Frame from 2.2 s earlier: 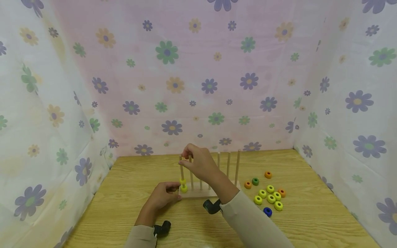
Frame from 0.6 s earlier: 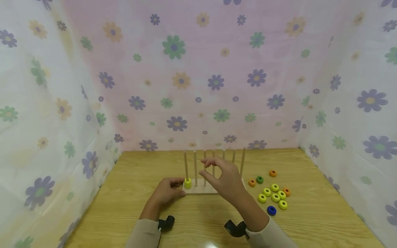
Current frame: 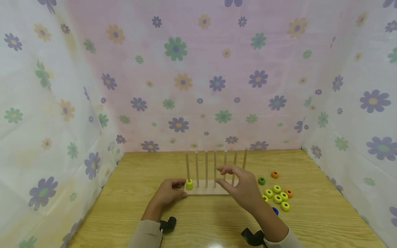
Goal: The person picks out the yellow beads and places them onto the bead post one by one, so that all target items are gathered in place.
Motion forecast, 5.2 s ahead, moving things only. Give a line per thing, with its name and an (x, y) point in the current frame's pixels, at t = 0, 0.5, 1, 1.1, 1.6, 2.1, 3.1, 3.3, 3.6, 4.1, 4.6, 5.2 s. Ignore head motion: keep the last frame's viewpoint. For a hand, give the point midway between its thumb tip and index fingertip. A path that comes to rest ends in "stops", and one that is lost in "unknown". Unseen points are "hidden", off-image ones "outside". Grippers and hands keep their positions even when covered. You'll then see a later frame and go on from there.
yellow bead: (277, 189) (277, 189) (277, 189) (277, 189) (277, 189) (277, 189) (277, 188) (277, 187) (277, 186) (278, 182) (278, 178) (273, 175)
right hand: (222, 179) (239, 180) (263, 180) (268, 180) (281, 182) (279, 185) (279, 187) (280, 187) (280, 185) (282, 180) (282, 178) (275, 176)

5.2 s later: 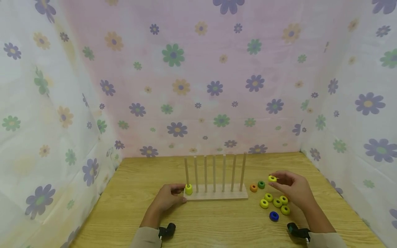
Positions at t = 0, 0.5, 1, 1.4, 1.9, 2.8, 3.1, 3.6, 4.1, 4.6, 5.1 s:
yellow bead: (272, 178) (267, 175) (261, 171) (255, 167) (247, 163) (231, 158) (227, 156) (219, 154) (211, 153) (202, 151) (195, 148)
right hand: (275, 180) (271, 177) (264, 172) (259, 169) (252, 165) (235, 161) (231, 160) (222, 158) (214, 156) (204, 153) (197, 150)

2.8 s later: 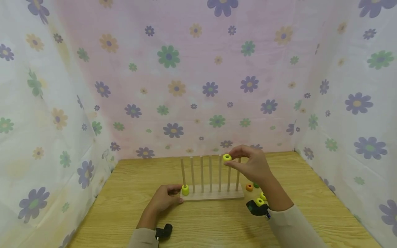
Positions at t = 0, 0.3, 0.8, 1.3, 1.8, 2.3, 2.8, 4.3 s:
yellow bead: (227, 158) (222, 156) (214, 154) (207, 153) (198, 151) (191, 149) (186, 149) (181, 155)
right hand: (231, 161) (226, 160) (218, 158) (210, 156) (200, 153) (193, 150) (187, 150) (182, 155)

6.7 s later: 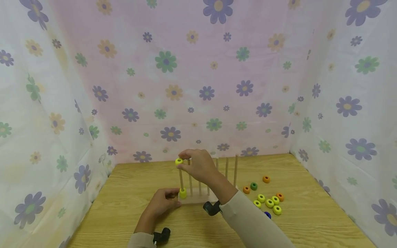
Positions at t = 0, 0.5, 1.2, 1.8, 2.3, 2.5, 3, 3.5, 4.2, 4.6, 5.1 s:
yellow bead: (179, 162) (178, 164) (182, 188) stops
right hand: (181, 162) (180, 163) (181, 162) (185, 161) (195, 166) (199, 169) (207, 174) (218, 178) (238, 179) (249, 179) (260, 184)

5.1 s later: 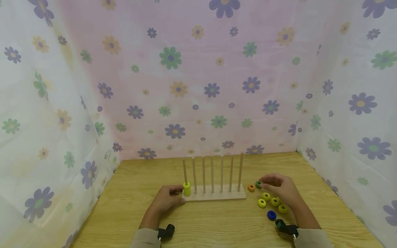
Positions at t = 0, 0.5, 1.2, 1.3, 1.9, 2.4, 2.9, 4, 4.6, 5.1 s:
yellow bead: (266, 196) (266, 196) (266, 196) (266, 196) (266, 196) (266, 194) (265, 191) (254, 180) (253, 178) (252, 177)
right hand: (265, 182) (266, 189) (266, 193) (266, 194) (267, 197) (266, 194) (266, 191) (256, 181) stops

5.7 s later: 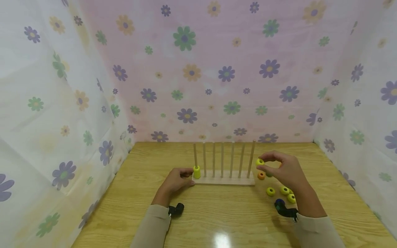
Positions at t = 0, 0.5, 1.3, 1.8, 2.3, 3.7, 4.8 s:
yellow bead: (260, 162) (255, 158) (247, 153) (241, 149) (233, 148) (211, 146) (201, 143)
right hand: (263, 164) (259, 160) (251, 156) (245, 152) (237, 150) (213, 148) (202, 145)

